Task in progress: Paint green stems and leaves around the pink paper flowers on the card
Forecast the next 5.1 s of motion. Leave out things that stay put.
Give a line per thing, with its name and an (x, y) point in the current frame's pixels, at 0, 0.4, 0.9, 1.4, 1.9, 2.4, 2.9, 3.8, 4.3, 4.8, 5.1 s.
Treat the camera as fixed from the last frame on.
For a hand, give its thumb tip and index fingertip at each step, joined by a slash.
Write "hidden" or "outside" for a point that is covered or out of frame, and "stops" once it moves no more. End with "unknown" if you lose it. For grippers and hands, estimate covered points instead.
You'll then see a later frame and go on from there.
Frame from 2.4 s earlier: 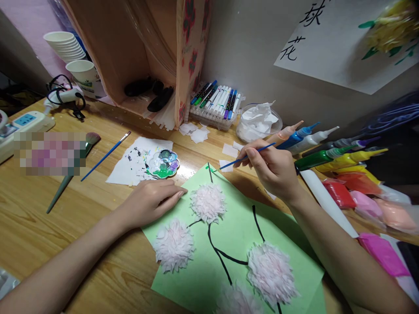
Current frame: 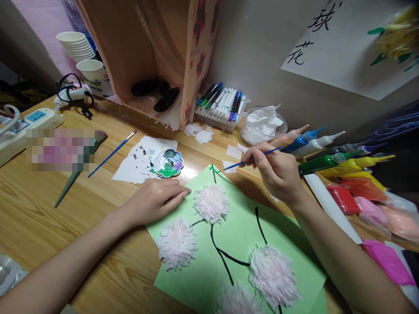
thin blue paintbrush: (251, 160) (259, 154) (196, 164) (198, 161) (278, 166) (290, 170) (242, 170) stops
green card with pink paper flowers: (234, 259) (234, 259) (234, 259) (234, 259) (233, 257) (239, 225) (245, 227) stops
left hand: (186, 195)/(189, 196) (179, 186)/(183, 188) (152, 156)/(152, 166) (150, 157)/(149, 169) (179, 195)/(166, 205) (184, 199)/(172, 210) (183, 197)/(171, 214) stops
right hand: (256, 152)/(244, 163) (268, 148)/(250, 158) (203, 161)/(197, 164) (206, 157)/(198, 162) (285, 164)/(270, 165) (305, 168)/(280, 167) (249, 172)/(237, 173) (243, 173)/(233, 172) stops

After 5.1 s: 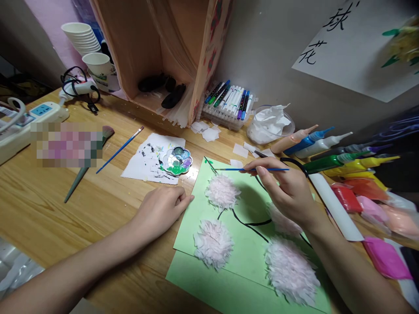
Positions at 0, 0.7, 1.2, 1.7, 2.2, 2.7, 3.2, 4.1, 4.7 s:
thin blue paintbrush: (251, 169) (251, 168) (254, 167) (253, 167) (252, 167) (252, 168) (254, 162) (251, 144) (260, 164)
green card with pink paper flowers: (253, 223) (253, 223) (253, 223) (253, 223) (253, 223) (253, 223) (253, 223) (251, 224) (250, 236)
right hand: (257, 169)/(246, 171) (256, 167)/(245, 168) (261, 166)/(249, 168) (259, 166)/(247, 167) (259, 167)/(247, 168) (259, 167)/(247, 170) (258, 163)/(243, 161) (257, 140)/(244, 144) (264, 163)/(257, 165)

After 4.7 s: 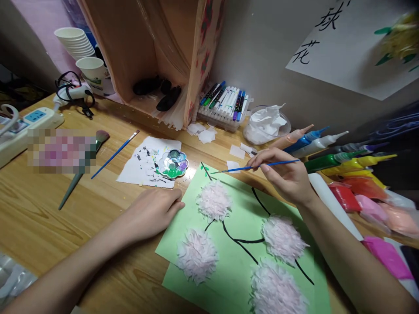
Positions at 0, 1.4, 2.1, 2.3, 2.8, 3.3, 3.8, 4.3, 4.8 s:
thin blue paintbrush: (255, 167) (252, 169) (251, 168) (254, 168) (256, 168) (255, 169) (256, 167) (203, 165) (249, 162)
right hand: (259, 166)/(253, 167) (254, 167)/(249, 170) (255, 167)/(248, 169) (257, 166)/(252, 169) (259, 166)/(253, 169) (256, 167)/(251, 170) (261, 164)/(252, 166) (204, 163)/(197, 167) (255, 154)/(244, 163)

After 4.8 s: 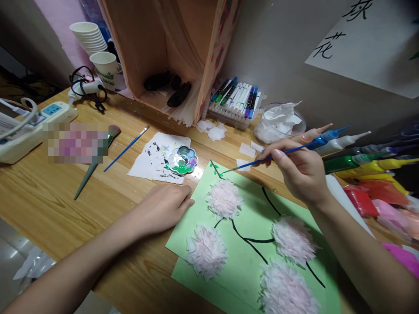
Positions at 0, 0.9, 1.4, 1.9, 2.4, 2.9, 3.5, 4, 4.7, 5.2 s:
thin blue paintbrush: (263, 160) (265, 161) (267, 162) (240, 164) (216, 175) (215, 177) (244, 168) (310, 173) (268, 175) (265, 179)
left hand: (194, 199)/(183, 208) (194, 199)/(183, 208) (193, 199)/(183, 208) (190, 196)/(180, 210) (161, 156)/(162, 160) (160, 157)/(161, 161) (163, 157)/(163, 168) unknown
right hand: (271, 151)/(258, 161) (265, 157)/(255, 165) (268, 157)/(256, 165) (247, 164)/(231, 164) (220, 177)/(208, 172) (217, 175)/(207, 175) (250, 168)/(235, 166) (331, 172)/(300, 169) (270, 173)/(257, 178) (264, 176)/(252, 182)

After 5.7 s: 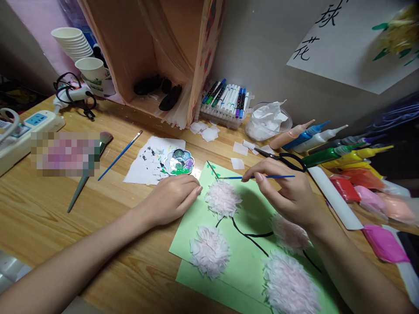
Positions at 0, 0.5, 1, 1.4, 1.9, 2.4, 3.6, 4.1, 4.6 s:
thin blue paintbrush: (256, 177) (257, 175) (257, 177) (264, 172) (257, 159) (245, 148) stops
right hand: (255, 175)/(246, 181) (257, 172)/(247, 179) (256, 174)/(247, 182) (265, 168)/(254, 176) (260, 151)/(249, 164) (248, 135)/(243, 151) (246, 136)/(241, 151) stops

